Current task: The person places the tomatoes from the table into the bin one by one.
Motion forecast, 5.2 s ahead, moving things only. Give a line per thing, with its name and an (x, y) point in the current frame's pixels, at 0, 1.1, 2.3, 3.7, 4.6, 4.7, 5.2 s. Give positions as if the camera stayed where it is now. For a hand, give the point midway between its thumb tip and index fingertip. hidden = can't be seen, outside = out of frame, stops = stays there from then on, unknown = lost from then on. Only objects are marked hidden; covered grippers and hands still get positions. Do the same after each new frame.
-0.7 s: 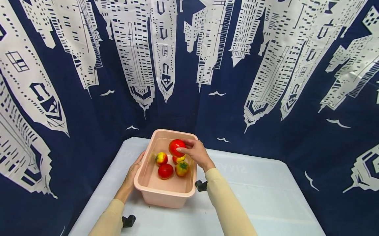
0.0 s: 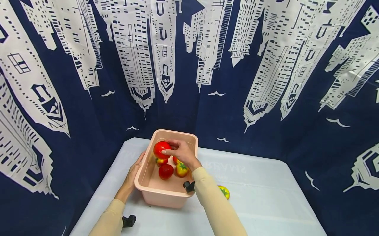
red and yellow tomato: (162, 149) (176, 187) stops
red and yellow tomato: (223, 193) (223, 193) (222, 193) (220, 174) (206, 155) (204, 155) (187, 152)
right hand: (168, 146) (210, 151) (228, 192) (227, 174) (213, 155) (211, 155) (195, 151)

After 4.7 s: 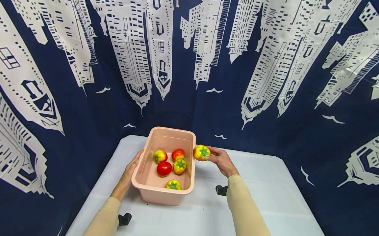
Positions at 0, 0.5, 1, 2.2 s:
red and yellow tomato: (201, 153) (185, 150) (169, 151) (158, 185)
right hand: (208, 152) (192, 149) (176, 150) (212, 154)

